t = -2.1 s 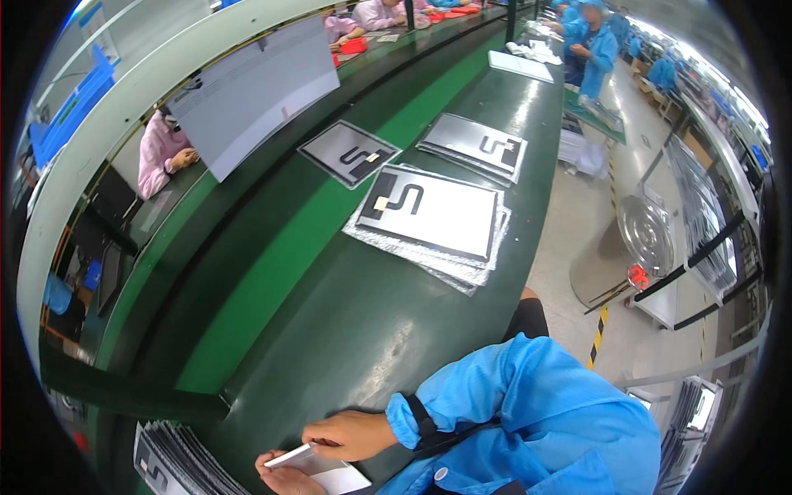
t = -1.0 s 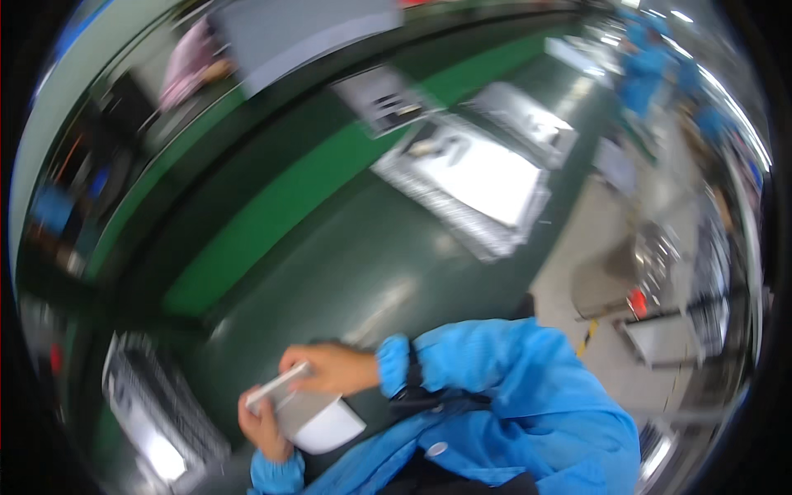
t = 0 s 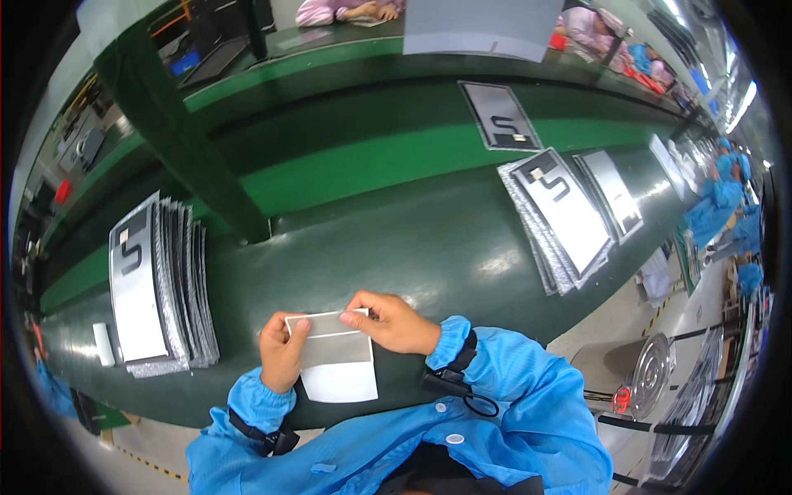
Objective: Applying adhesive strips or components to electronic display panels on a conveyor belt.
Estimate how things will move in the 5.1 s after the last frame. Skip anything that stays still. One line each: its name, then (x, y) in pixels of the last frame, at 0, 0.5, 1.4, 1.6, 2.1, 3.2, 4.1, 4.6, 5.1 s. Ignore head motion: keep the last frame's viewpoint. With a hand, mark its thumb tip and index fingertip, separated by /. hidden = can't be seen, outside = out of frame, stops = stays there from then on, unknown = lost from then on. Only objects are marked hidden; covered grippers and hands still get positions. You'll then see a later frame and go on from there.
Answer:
white backing sheet with grey adhesive strips: (337, 355) (336, 354) (347, 360) (348, 362) (348, 360) (347, 363) (303, 391) (302, 373) (286, 379)
silver display panel on bubble wrap: (500, 116) (500, 116) (491, 123) (489, 123) (486, 125) (471, 121) (367, 289) (380, 280) (376, 275)
left hand: (306, 322)/(305, 320) (307, 323)/(306, 317) (326, 335)/(320, 327) (328, 339)/(322, 331) (328, 339)/(322, 331) (326, 343)/(319, 333) (309, 321)/(320, 325) (317, 296)/(324, 299) (294, 314)/(304, 294)
right hand: (344, 317)/(349, 317) (347, 307)/(345, 309) (485, 157)/(511, 146) (482, 158)/(511, 148) (506, 135)/(514, 141) (481, 114)/(480, 120) (415, 339)/(391, 368) (391, 338)/(376, 299) (399, 328)/(394, 280)

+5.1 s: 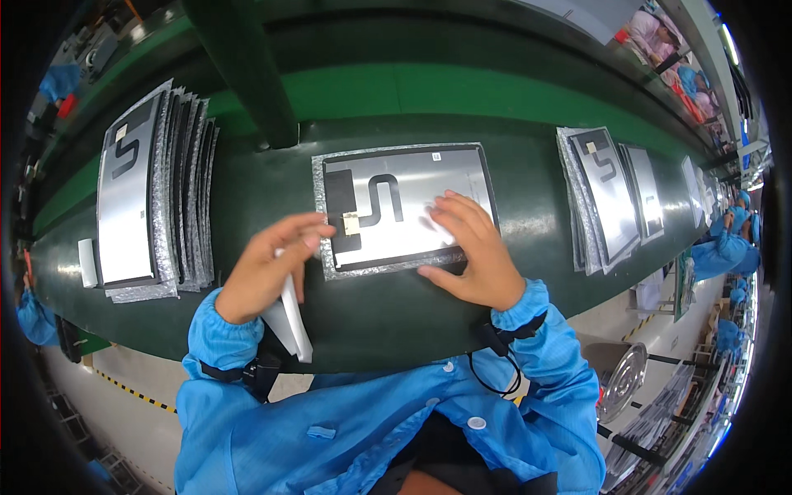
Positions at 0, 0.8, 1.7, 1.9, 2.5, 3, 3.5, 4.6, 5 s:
white backing sheet with grey adhesive strips: (288, 316) (363, 304) (357, 310) (345, 311) (360, 315) (366, 313) (368, 320) (367, 313) (357, 325)
left hand: (310, 238)/(323, 216) (349, 278)/(347, 227) (325, 269)/(322, 263) (326, 259)/(325, 248) (337, 270)/(334, 268) (355, 278)/(354, 270) (371, 288)/(372, 275) (363, 274)/(371, 261) (364, 273)/(372, 271)
right hand: (425, 271)/(432, 217) (390, 288)/(400, 260) (390, 289)/(390, 275) (381, 280)/(385, 271) (398, 286)/(402, 285) (404, 291)/(408, 278) (400, 293)/(405, 287) (413, 272)/(420, 259) (369, 276)/(369, 260)

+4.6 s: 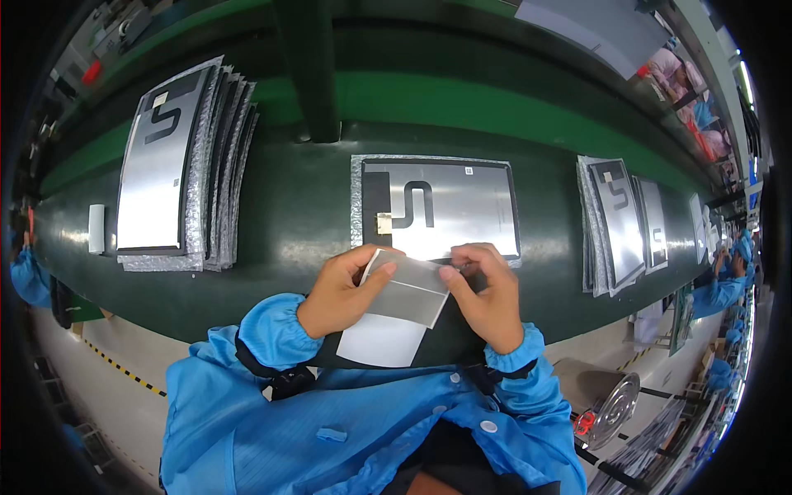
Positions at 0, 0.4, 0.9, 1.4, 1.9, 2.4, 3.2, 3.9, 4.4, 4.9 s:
white backing sheet with grey adhesive strips: (394, 308) (384, 319) (390, 317) (351, 325) (320, 317) (313, 314) stops
thin grey adhesive strip: hidden hidden (403, 261) (426, 255) (383, 257) (383, 258) (385, 258) (406, 260) stops
left hand: (393, 271)/(400, 260) (393, 271)/(399, 270) (390, 267)/(401, 261) (351, 291)/(358, 285) (386, 318)/(390, 298) (391, 324)/(394, 297) stops
right hand: (440, 274)/(447, 263) (400, 273)/(403, 257) (417, 273)/(420, 263) (462, 260)/(462, 253) (410, 261)/(413, 263) (409, 262)/(414, 266) (404, 258)/(418, 259) (454, 259)/(455, 249) stops

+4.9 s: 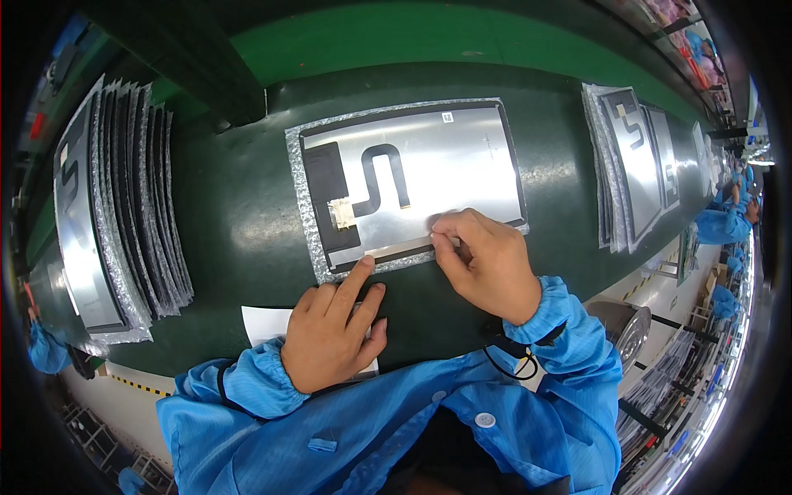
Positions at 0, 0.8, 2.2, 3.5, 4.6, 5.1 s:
silver display panel on bubble wrap: (410, 186) (410, 186) (410, 186) (413, 178) (99, 204) (101, 202)
thin grey adhesive strip: (380, 250) (383, 250) (377, 245) hidden (81, 174) (83, 164)
left hand: (376, 325)/(377, 290) (374, 324)/(378, 289) (372, 321)/(375, 287) (387, 298)/(385, 270) (406, 312)/(399, 298) (401, 313)/(395, 297)
right hand: (444, 241)/(445, 231) (442, 241)/(454, 220) (384, 324)/(397, 246) (406, 127)/(432, 111) (113, 145)/(157, 140) (113, 131)/(141, 119)

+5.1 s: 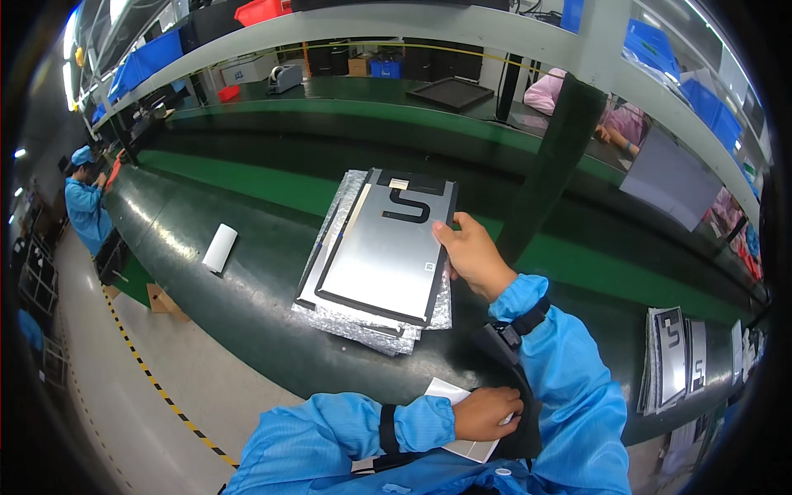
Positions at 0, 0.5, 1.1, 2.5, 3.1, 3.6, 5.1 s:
white backing sheet with grey adhesive strips: (462, 420) (462, 420) (462, 420) (462, 420) (462, 420) (540, 360) (596, 361)
silver display panel on bubble wrap: (387, 247) (387, 246) (386, 242) (374, 238) (363, 238) stops
thin grey adhesive strip: (359, 204) (361, 205) (355, 202) (343, 206) hidden hidden hidden
left hand: (516, 421)/(514, 412) (516, 421)/(515, 412) (517, 422)/(518, 413) (516, 423)/(515, 414) (497, 366)/(498, 354) (463, 326)/(491, 308) (561, 409)/(566, 403)
right hand: (435, 223)/(440, 230) (440, 225)/(447, 217) (439, 205)/(445, 194) (416, 220)/(418, 231) (534, 377)/(518, 361) (553, 373)/(548, 365) (593, 390)/(591, 393)

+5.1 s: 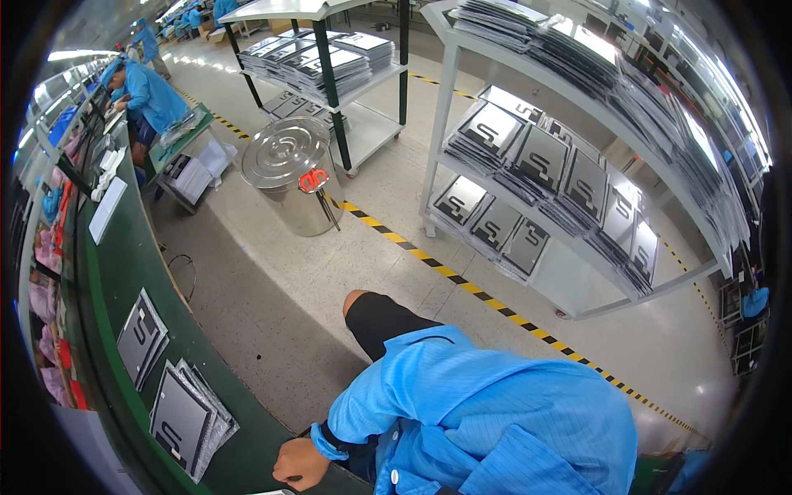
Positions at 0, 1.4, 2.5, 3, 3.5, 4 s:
left hand: outside/(327, 494) (325, 438)/(307, 429) (388, 481)/(376, 484) outside unknown
right hand: (295, 488)/(294, 481) (256, 446)/(262, 445) (308, 477)/(306, 473) (303, 467)/(305, 464) outside outside

